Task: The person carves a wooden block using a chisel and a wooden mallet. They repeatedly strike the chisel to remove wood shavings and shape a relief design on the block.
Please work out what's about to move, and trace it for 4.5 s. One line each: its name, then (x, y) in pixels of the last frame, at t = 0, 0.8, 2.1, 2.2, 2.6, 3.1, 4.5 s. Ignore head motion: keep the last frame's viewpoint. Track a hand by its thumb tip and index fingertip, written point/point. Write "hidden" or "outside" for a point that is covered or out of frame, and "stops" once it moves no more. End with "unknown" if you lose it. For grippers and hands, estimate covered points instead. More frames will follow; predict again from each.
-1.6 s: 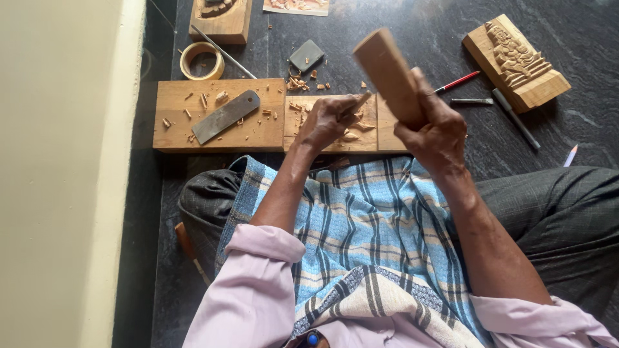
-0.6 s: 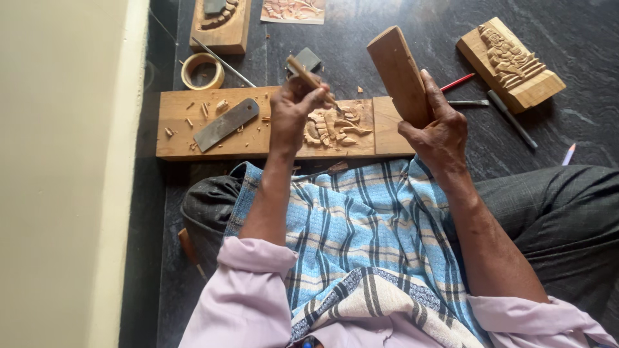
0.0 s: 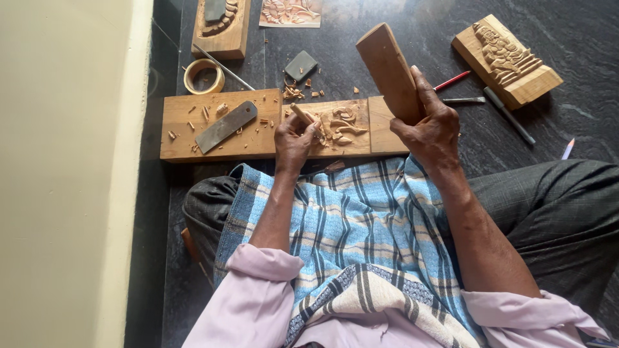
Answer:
rectangular wooden mallet: (391, 74) (365, 63) (299, 101) (291, 84) (296, 100) (334, 79) (305, 76)
small wooden-handled chisel: (308, 120) (306, 124) (309, 125) (307, 122) (310, 123) (295, 123) (308, 122)
left hand: (318, 123)/(317, 120) (317, 126)/(315, 122) (320, 125)/(318, 123) (319, 128)/(318, 123) (319, 127)/(319, 123) (306, 120)/(304, 119) (317, 127)/(314, 122)
right hand: (397, 120)/(417, 66) (381, 101)/(394, 48) (325, 103)/(298, 81) (320, 97)/(299, 67) (319, 103)/(297, 78) (360, 103)/(352, 64) (335, 88)/(311, 60)

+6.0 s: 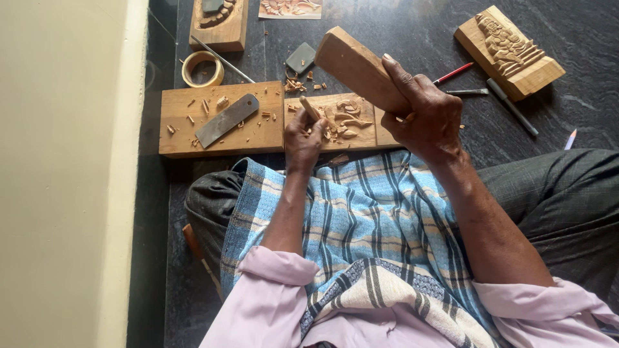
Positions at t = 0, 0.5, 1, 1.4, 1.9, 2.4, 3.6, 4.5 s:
rectangular wooden mallet: (366, 73) (360, 72) (328, 63) (317, 83) (302, 76) (296, 67) (314, 59) (312, 72)
right hand: (395, 102)/(389, 55) (390, 102)/(386, 55) (364, 87)/(351, 43) (341, 83)/(318, 58) (329, 88)/(302, 58) (324, 81)/(297, 57) (350, 77)/(328, 37) (341, 84)/(321, 54)

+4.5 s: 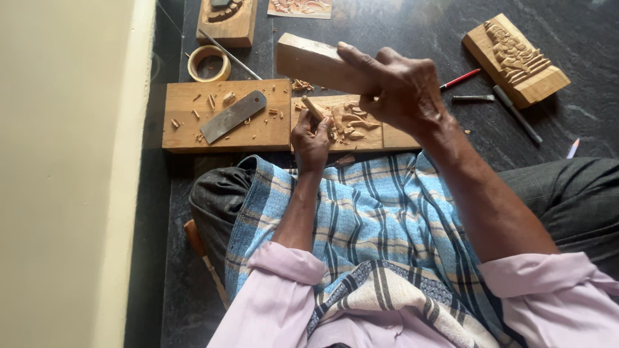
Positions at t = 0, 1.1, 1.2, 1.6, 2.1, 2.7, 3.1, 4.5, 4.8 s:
rectangular wooden mallet: (329, 67) (319, 69) (339, 62) (352, 60) (352, 63) (318, 63) (279, 70) (285, 81) (305, 63)
right hand: (356, 80)/(340, 49) (351, 79)/(333, 49) (369, 81)/(358, 42) (385, 88)/(378, 40) (385, 94)/(378, 46) (352, 77)/(335, 45) (309, 72)/(283, 56) (315, 77)/(289, 60) (336, 66)/(313, 44)

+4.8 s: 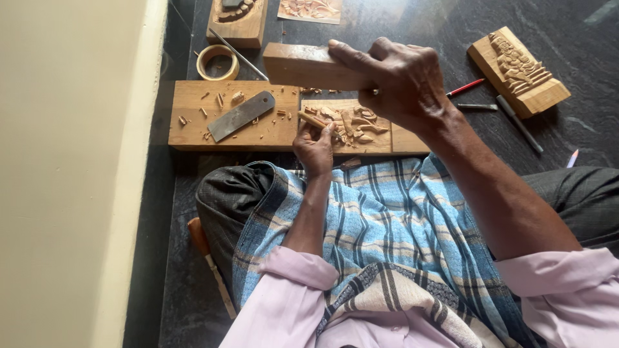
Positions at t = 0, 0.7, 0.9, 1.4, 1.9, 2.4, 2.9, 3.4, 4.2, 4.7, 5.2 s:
rectangular wooden mallet: (321, 68) (318, 86) (310, 96) (313, 107) (327, 93) (330, 88) (328, 93) (325, 120) (375, 90) (379, 91) (372, 84)
small wooden-handled chisel: (316, 122) (322, 124) (324, 126) (328, 129) (322, 133) (325, 130) (324, 130) (325, 138) (312, 123) stops
left hand: (330, 122)/(325, 119) (334, 126)/(332, 121) (334, 127)/(331, 122) (338, 128)/(332, 121) (333, 128)/(335, 128) (337, 127)/(337, 127) (336, 127)/(335, 127) (335, 129)/(333, 126) (326, 119)/(326, 119) stops
right hand: (351, 72)/(331, 49) (345, 85)/(325, 69) (340, 98)/(323, 82) (342, 107)/(322, 91) (360, 94)/(345, 78) (365, 93)/(347, 73) (365, 97)/(346, 78) (343, 117)/(325, 99) (395, 108)/(399, 77) (401, 113)/(402, 78) (396, 106)/(399, 70)

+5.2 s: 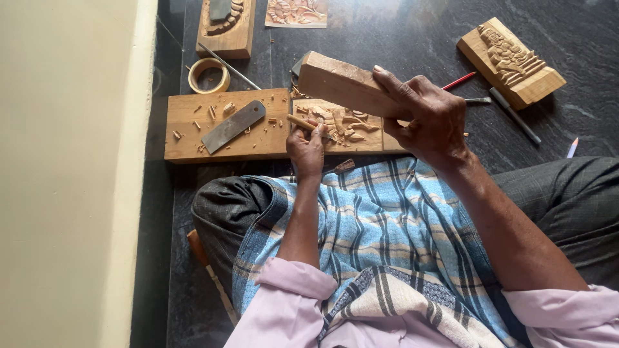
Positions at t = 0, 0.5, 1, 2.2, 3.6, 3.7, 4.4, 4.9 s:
rectangular wooden mallet: (355, 87) (350, 88) (299, 77) (297, 110) (335, 78) (331, 78) (306, 102) (305, 103)
right hand: (382, 107)/(379, 71) (381, 109)/(374, 75) (337, 85)/(319, 64) (324, 106)/(304, 91) (367, 84)/(353, 63) (365, 83)/(350, 62) (331, 101)/(310, 85) (331, 99)/(312, 84)

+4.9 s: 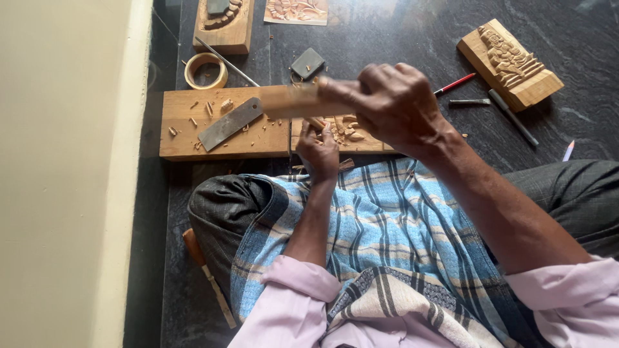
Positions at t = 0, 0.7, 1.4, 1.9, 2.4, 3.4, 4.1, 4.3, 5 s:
rectangular wooden mallet: (313, 101) (306, 94) (308, 110) (308, 106) (365, 78) (352, 79) (299, 90) (311, 69) (313, 72)
small wooden-handled chisel: (318, 126) (314, 124) (320, 130) (320, 129) (298, 118) (308, 119) (313, 121) (309, 119) (315, 119)
left hand: (327, 124)/(324, 120) (325, 124)/(321, 119) (328, 122)/(324, 121) (328, 123)/(324, 120) (312, 112)/(314, 115) (322, 122)/(320, 118) stops
right hand: (339, 98)/(321, 82) (335, 92)/(315, 76) (330, 101)/(311, 88) (333, 99)/(315, 86) (394, 90)/(391, 63) (384, 97)/(378, 66) (327, 82)/(304, 71) (348, 71)/(329, 52) (351, 75)/(330, 53)

